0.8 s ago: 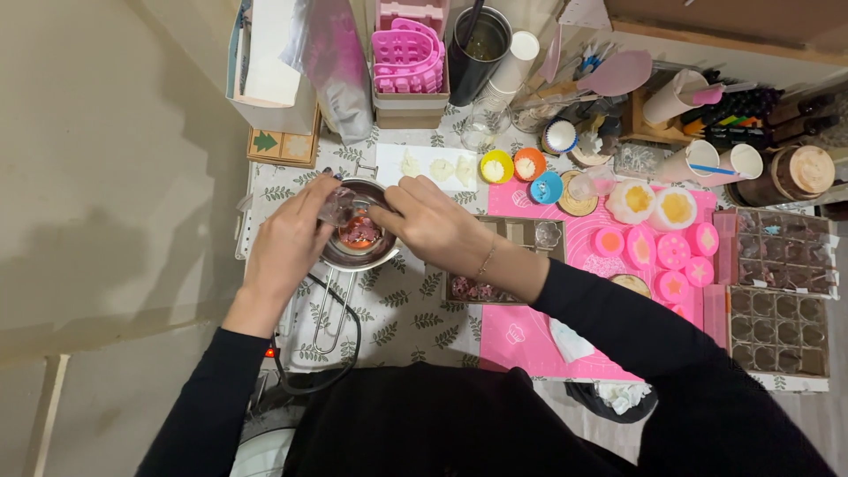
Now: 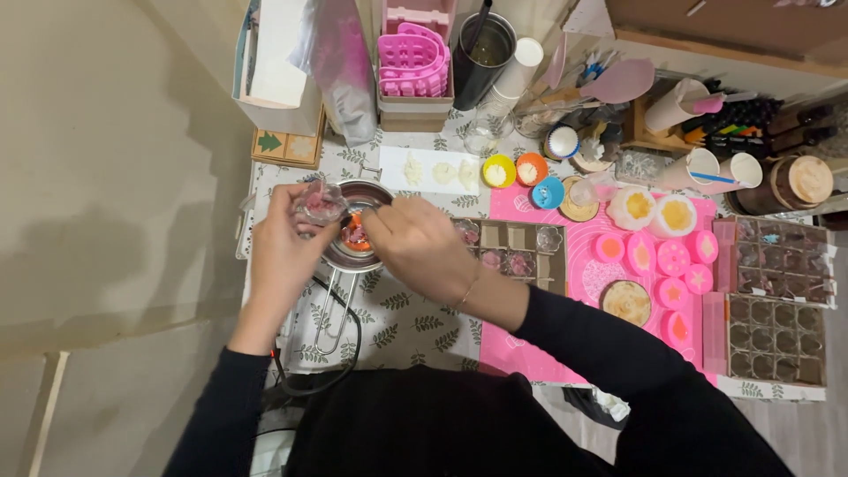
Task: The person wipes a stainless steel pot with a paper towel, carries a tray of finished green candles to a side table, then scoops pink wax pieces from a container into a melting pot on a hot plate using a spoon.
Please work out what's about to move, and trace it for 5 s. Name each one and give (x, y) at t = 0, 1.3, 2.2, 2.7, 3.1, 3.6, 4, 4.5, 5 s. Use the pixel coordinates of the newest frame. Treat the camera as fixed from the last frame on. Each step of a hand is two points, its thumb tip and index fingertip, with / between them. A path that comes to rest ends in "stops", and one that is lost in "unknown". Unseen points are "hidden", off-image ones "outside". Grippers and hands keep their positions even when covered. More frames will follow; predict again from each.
small metal spoon: (352, 207) (360, 213) (429, 228) (608, 276) (626, 277) (625, 259) (626, 259) (626, 268) (610, 263)
small clear glass jar: (321, 203) (326, 213) (296, 239) (514, 275) (542, 239) stops
left hand: (340, 224)/(317, 191) (333, 235)/(325, 192) (321, 259)/(292, 219) (530, 297)/(532, 255) (552, 253)/(555, 223) (506, 255)/(487, 227) (504, 244)/(487, 216) (486, 238)/(478, 190) (532, 254)/(518, 225)
right hand: (378, 235)/(374, 226) (385, 216)/(373, 219) (453, 240)/(447, 238) (628, 299)/(616, 294) (649, 297)/(638, 295) (645, 275)/(637, 276) (648, 277)/(640, 276) (648, 287)/(640, 288) (635, 281)/(627, 281)

